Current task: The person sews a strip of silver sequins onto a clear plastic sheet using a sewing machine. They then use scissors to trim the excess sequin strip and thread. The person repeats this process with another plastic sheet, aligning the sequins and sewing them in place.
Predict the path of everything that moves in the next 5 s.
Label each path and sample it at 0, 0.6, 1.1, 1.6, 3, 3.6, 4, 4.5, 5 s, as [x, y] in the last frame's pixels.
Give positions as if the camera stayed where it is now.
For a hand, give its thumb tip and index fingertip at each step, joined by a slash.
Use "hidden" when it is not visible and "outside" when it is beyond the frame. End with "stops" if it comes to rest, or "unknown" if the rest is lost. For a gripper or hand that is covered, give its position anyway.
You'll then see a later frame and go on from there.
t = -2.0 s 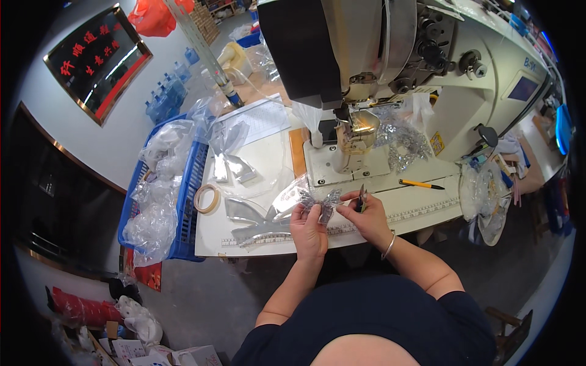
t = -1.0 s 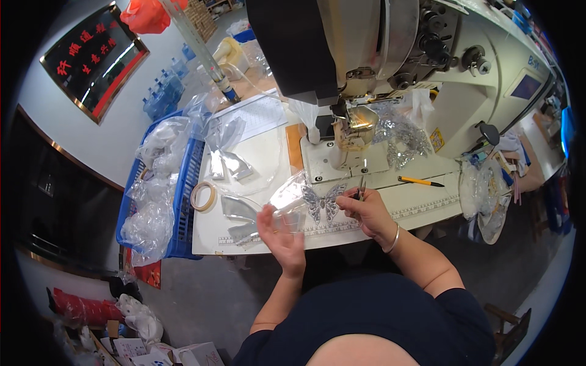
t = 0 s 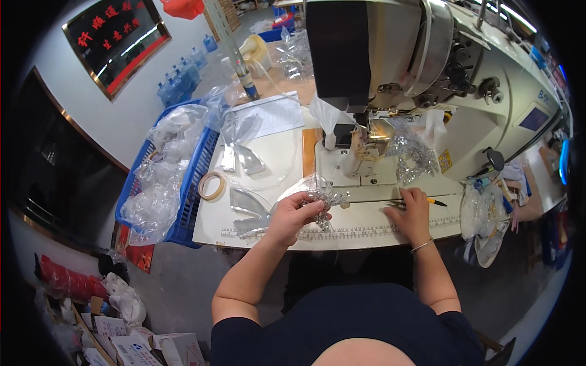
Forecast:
silver sequin butterfly on clear plastic: [327, 201] [350, 216] [344, 211] [345, 213] [350, 219] stops
thread snips: [396, 204] hidden hidden hidden hidden hidden hidden hidden [409, 200]
left hand: [319, 204]/[321, 201] [341, 232]/[344, 215] [334, 211]/[333, 198] [339, 218]/[335, 199] [342, 230]/[342, 208] [334, 227]/[335, 209] [324, 217]/[340, 211] [328, 218]/[340, 212] [339, 228]/[337, 212]
right hand: [394, 205]/[402, 194] [359, 219]/[364, 217] [377, 217]/[372, 201] [367, 214]/[367, 203] [354, 217]/[356, 213] [348, 214]/[351, 212] [352, 217]/[354, 215] [351, 219]/[356, 217] [348, 218]/[351, 203]

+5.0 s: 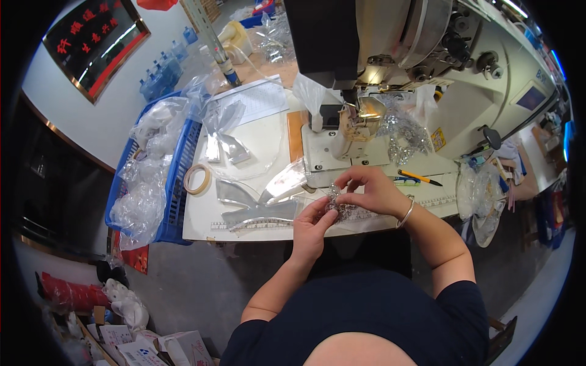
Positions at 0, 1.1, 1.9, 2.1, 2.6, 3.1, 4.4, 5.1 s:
silver sequin butterfly on clear plastic: [340, 203] [340, 209] [333, 206] [330, 204] [329, 207] [329, 212] [329, 188] [321, 173]
left hand: [333, 213]/[329, 197] [317, 205]/[332, 199] [321, 207]/[318, 195] [320, 207]/[315, 196] [326, 213]/[320, 199] [318, 216]/[309, 199] [320, 203]/[328, 188] [328, 192]/[335, 178]
right hand: [341, 202]/[343, 186] [342, 201]/[341, 197] [340, 188]/[332, 179] [344, 194]/[338, 186] [341, 214]/[338, 201] [346, 179]/[332, 188] [365, 205]/[366, 199] [372, 190]/[346, 184]

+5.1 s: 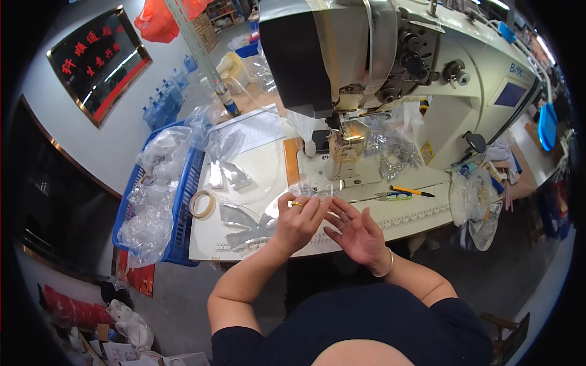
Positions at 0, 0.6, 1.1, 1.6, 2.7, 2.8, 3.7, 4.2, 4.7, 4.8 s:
silver sequin butterfly on clear plastic: [313, 194] [340, 218] [337, 217] [345, 207] [346, 184] [343, 172] [343, 147] stops
left hand: [321, 210]/[326, 197] [347, 236]/[341, 213] [351, 247]/[342, 223] [294, 221]/[341, 194] [326, 186]/[332, 171] [326, 173]/[331, 160] [319, 135]/[323, 130] stops
right hand: [361, 206]/[337, 202] [354, 206]/[348, 211] [345, 214]/[353, 212] [362, 199]/[370, 194] [360, 172]/[368, 168] [359, 159]/[367, 156] [359, 136]/[351, 131] [355, 121]/[355, 122] stops

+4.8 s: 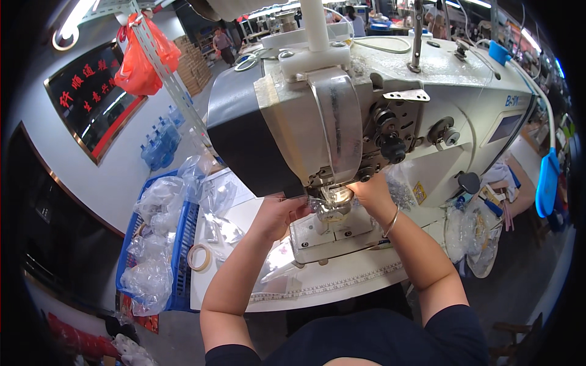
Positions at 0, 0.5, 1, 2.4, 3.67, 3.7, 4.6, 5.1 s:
silver sequin butterfly on clear plastic: [330, 205] [329, 203] [326, 259] [321, 276] [333, 273] [334, 274] [326, 285] [320, 276]
thread snips: hidden hidden [386, 245] [384, 263] [378, 254] [380, 251] [367, 256] [364, 278]
left hand: [304, 197]/[307, 187] [307, 199]/[312, 189] [316, 265]/[315, 254] [322, 286]/[324, 279] [322, 287]/[329, 286] [321, 287]/[329, 287] [295, 283]/[329, 263] [321, 292]/[310, 255]
right hand: [341, 179]/[343, 173] [339, 181]/[340, 178] [394, 253]/[391, 243] [383, 265]/[385, 256] [362, 258]/[364, 249] [365, 253]/[367, 246] [357, 255]/[360, 247] [352, 285]/[352, 278]

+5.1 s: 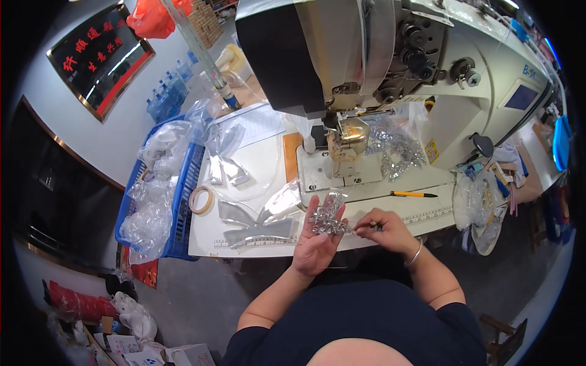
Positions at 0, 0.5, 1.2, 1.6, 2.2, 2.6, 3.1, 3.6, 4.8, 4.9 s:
silver sequin butterfly on clear plastic: [328, 218] [331, 226] [335, 224] [242, 138] [252, 140] stops
thread snips: [372, 226] [378, 189] [372, 188] [407, 188] [428, 189] stops
clear plastic sheet with silver panels: [226, 157] [226, 157] [226, 157] [226, 157] [226, 157] [235, 163] [150, 169] [152, 188] hidden hidden
clear plastic sheet with silver panels: [257, 221] [257, 221] [257, 221] [257, 221] [257, 221] [257, 221] [257, 221] [258, 222] [313, 221] [314, 221]
left hand: [326, 237]/[318, 196] [329, 236]/[322, 211] [332, 238]/[323, 212] [236, 146]/[228, 136] [236, 144]/[232, 138] [228, 159]/[223, 165] [142, 171]/[146, 175] [248, 237]/[221, 226] [312, 183]/[313, 167] [324, 161]/[324, 143]
right hand: [358, 234]/[358, 228] [371, 209]/[365, 201] [368, 208]/[363, 201] [401, 189]/[403, 191] [426, 193]/[434, 183] [429, 193]/[437, 184] [428, 193]/[435, 182] [294, 209]/[279, 194] [359, 247]/[361, 222] [361, 248]/[364, 225]

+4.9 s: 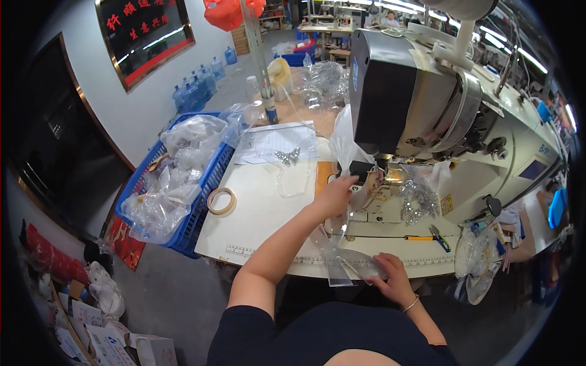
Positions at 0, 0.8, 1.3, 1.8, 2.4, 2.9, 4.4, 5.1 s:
clear plastic sheet with silver panels: [339, 247] [343, 246] [345, 248] [344, 254] [342, 253] [342, 249] [347, 249] [358, 248]
silver sequin butterfly: hidden hidden hidden hidden hidden hidden [409, 211] [373, 258]
left hand: [353, 194]/[356, 178] [331, 208]/[331, 198] [332, 216]/[333, 212] [297, 246]/[289, 220] [322, 247]/[322, 244] [318, 248]/[319, 242] [318, 240]/[325, 235] [345, 256]/[356, 251]
right hand: [370, 280]/[377, 260] [347, 225]/[350, 205] [335, 223]/[343, 191] [359, 230]/[352, 225] [345, 244]/[344, 242] [349, 249]/[356, 245] [409, 225]/[418, 209] [384, 254]/[376, 247]

